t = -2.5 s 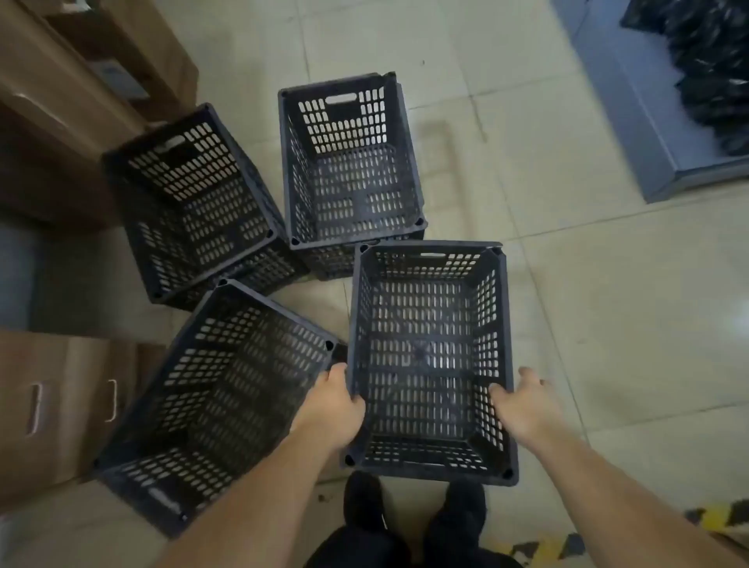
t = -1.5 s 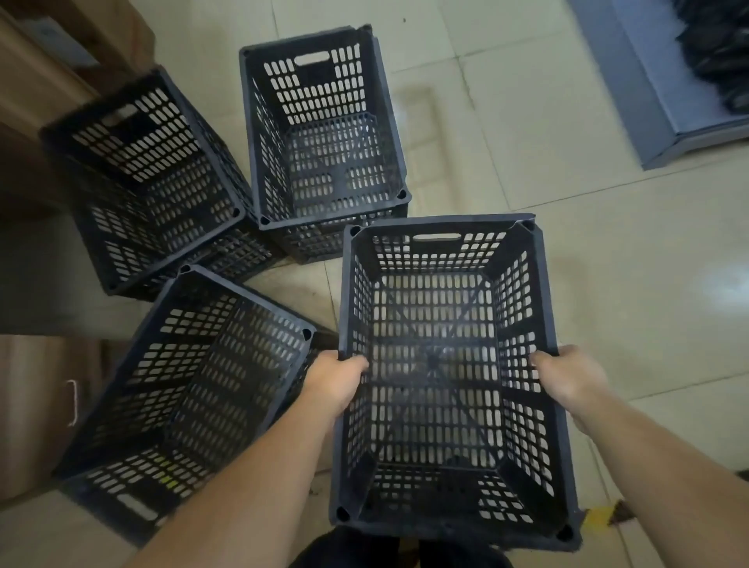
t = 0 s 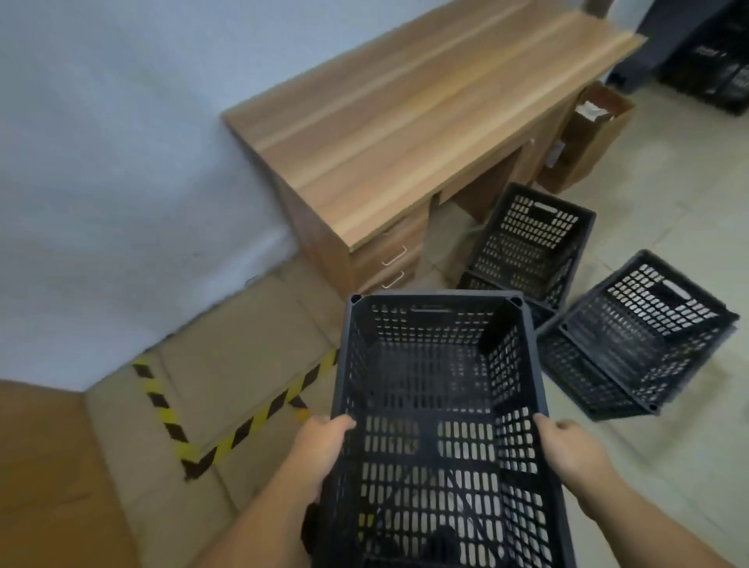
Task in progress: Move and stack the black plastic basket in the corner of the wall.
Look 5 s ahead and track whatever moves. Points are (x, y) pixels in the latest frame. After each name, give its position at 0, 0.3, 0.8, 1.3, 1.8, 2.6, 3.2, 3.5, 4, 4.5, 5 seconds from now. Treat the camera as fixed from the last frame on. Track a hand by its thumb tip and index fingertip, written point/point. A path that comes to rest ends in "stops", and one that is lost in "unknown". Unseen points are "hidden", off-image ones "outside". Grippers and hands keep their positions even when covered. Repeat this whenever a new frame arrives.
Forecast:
black plastic basket: (439, 439) (318, 424) (194, 382) (180, 342) (193, 341) (204, 341) (213, 329) stops
left hand: (349, 418)/(340, 423) (227, 436)/(232, 445) (94, 403)/(115, 417) (102, 360)/(123, 376) (134, 352)/(150, 367) (165, 361)/(159, 370) (183, 320)/(178, 322) (219, 316)/(218, 313) (321, 318)/(322, 310) (425, 328)/(423, 316) (450, 310)/(451, 303)
right hand: (539, 413)/(539, 443) (406, 376)/(414, 401) (264, 328)/(281, 344) (226, 289)/(233, 298) (226, 302)/(231, 311) (225, 314)/(240, 310) (241, 314)/(261, 306) (275, 324)/(296, 319) (362, 346)/(384, 350) (459, 377)/(474, 387) (474, 391)/(483, 404)

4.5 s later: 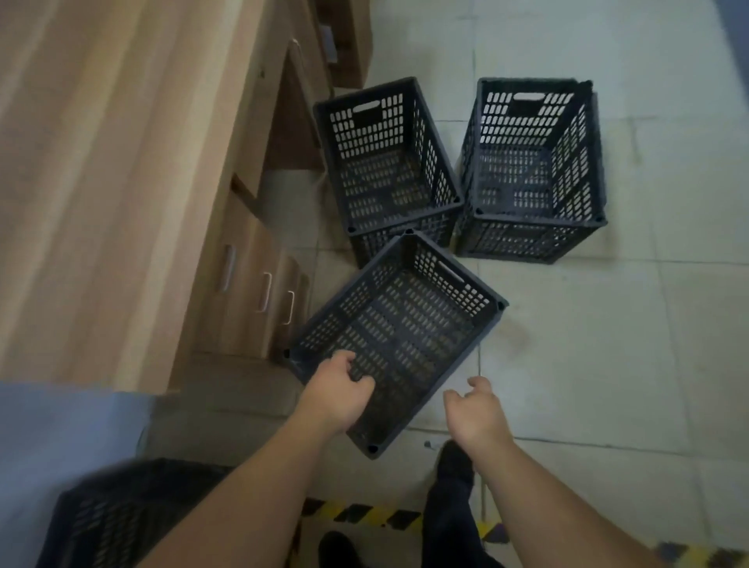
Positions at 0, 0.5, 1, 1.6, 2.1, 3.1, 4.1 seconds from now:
black plastic basket: (396, 340) (396, 340) (399, 339) (406, 348) (431, 345) (404, 521) outside
left hand: (371, 374)/(354, 352) (375, 309)/(367, 296) (362, 295)/(346, 280) (366, 292)/(354, 291) (371, 289)/(359, 294) outside outside
right hand: (453, 388)/(473, 375) (471, 369)/(486, 369) (445, 360)/(452, 368) (451, 371)/(454, 380) (514, 346)/(520, 355) (480, 451)/(487, 468) outside

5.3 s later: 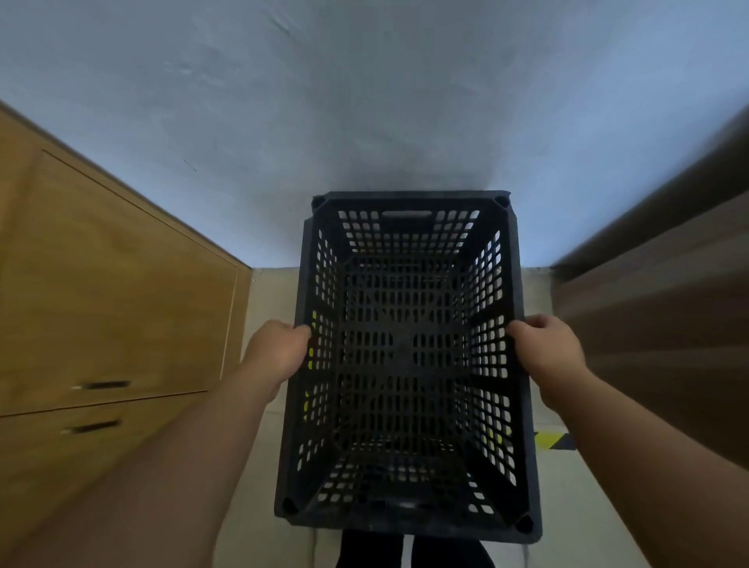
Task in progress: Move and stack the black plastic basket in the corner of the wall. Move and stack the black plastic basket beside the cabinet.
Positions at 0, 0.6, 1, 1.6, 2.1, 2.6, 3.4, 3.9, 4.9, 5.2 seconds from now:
left hand: (303, 333)/(304, 347) (295, 331)/(300, 336) (299, 338)/(293, 329) (390, 271)/(390, 236) outside unknown
right hand: (509, 324)/(510, 326) (513, 326)/(512, 319) (521, 326)/(532, 314) (683, 345)/(697, 318) outside unknown

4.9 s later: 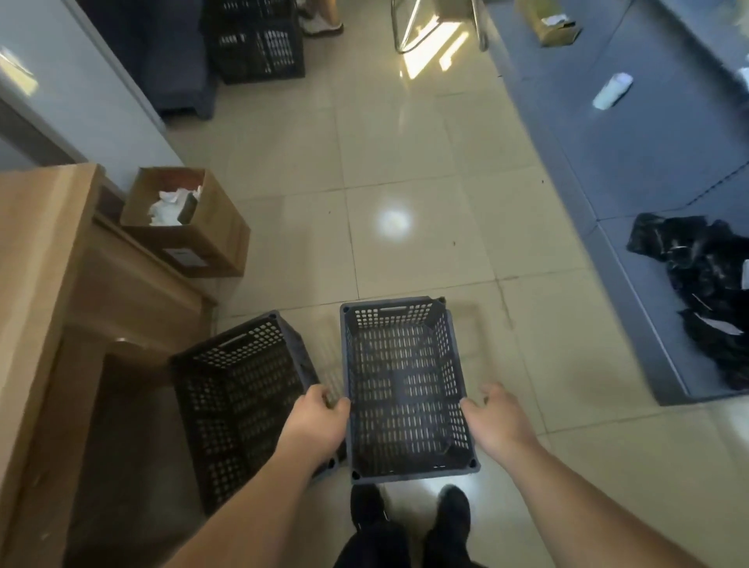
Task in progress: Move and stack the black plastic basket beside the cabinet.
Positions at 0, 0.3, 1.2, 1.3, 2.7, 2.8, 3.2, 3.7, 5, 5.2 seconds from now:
black plastic basket: (404, 389) (404, 389) (404, 390) (408, 391) (352, 384) (334, 407) outside outside hidden hidden
left hand: (341, 393)/(325, 384) (348, 388)/(334, 385) (360, 380)/(349, 383) (363, 379)/(355, 382) (182, 418)/(195, 435) (142, 467)/(160, 488) outside unknown
right hand: (466, 398)/(477, 392) (456, 386)/(466, 384) (450, 372)/(454, 379) (456, 373)/(458, 379) (424, 281)/(442, 302) (404, 284)/(423, 306) (229, 432)/(271, 441) outside unknown

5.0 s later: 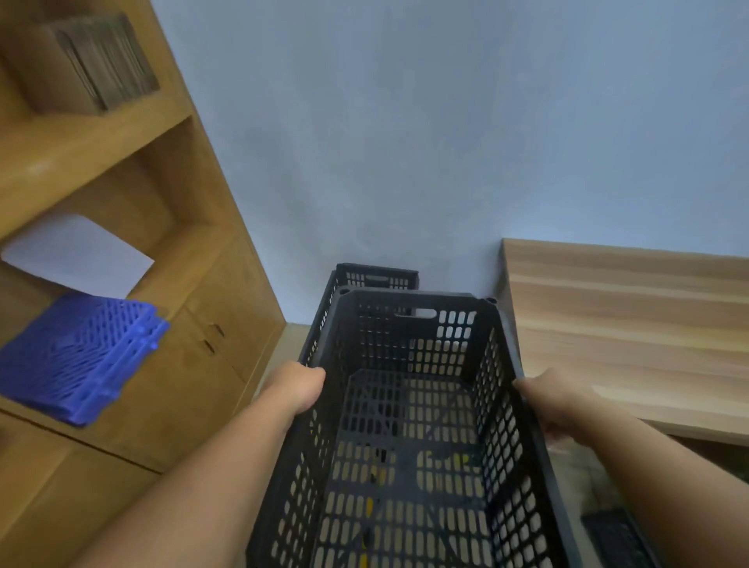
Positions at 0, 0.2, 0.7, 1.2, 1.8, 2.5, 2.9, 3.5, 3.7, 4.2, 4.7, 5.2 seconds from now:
black plastic basket: (412, 451) (393, 392) (383, 291) (362, 258) (355, 256) (361, 258) stops
left hand: (318, 371)/(309, 384) (307, 338)/(304, 353) (311, 268)/(311, 279) (311, 241)/(306, 254) (311, 243)/(311, 248) (347, 232)/(344, 225) (426, 238)/(428, 231) (650, 349)/(644, 340) (734, 419)/(720, 401) outside outside outside
right hand: (519, 382)/(526, 411) (492, 346)/(497, 368) (455, 264)/(460, 281) (430, 240)/(430, 257) (415, 247)/(417, 264) (424, 245)/(441, 252) (493, 268)/(509, 279) outside outside outside outside outside

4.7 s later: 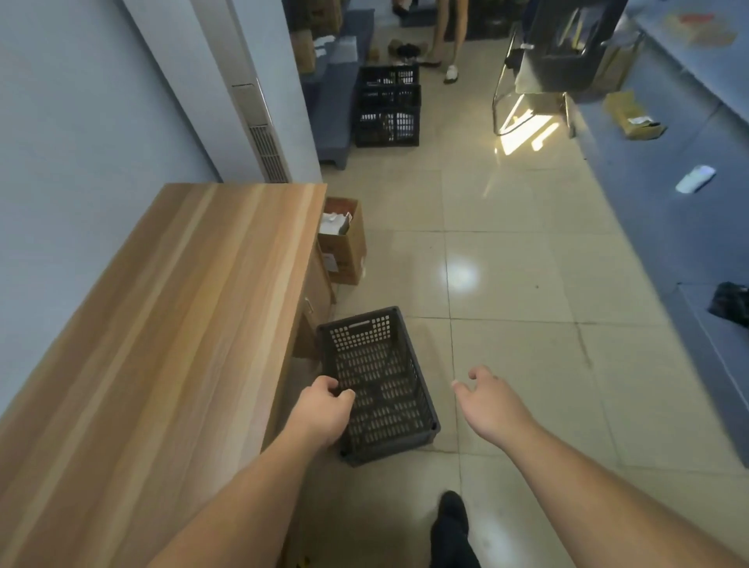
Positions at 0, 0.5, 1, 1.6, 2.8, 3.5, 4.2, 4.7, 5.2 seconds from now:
black plastic basket: (378, 384) (378, 384) (378, 384) (375, 383) (435, 347) (447, 353) (438, 498) outside outside
left hand: (347, 384)/(335, 379) (340, 359)/(329, 360) (336, 371)/(328, 377) (337, 377)/(321, 382) (371, 334)/(368, 345) (388, 385)/(396, 399) outside outside unknown
right hand: (458, 379)/(472, 372) (423, 334)/(435, 338) (408, 345)/(417, 349) (407, 361)/(419, 359) (491, 313)/(495, 323) (501, 293)/(518, 307) (458, 385)/(478, 391) (425, 554)/(448, 541) outside

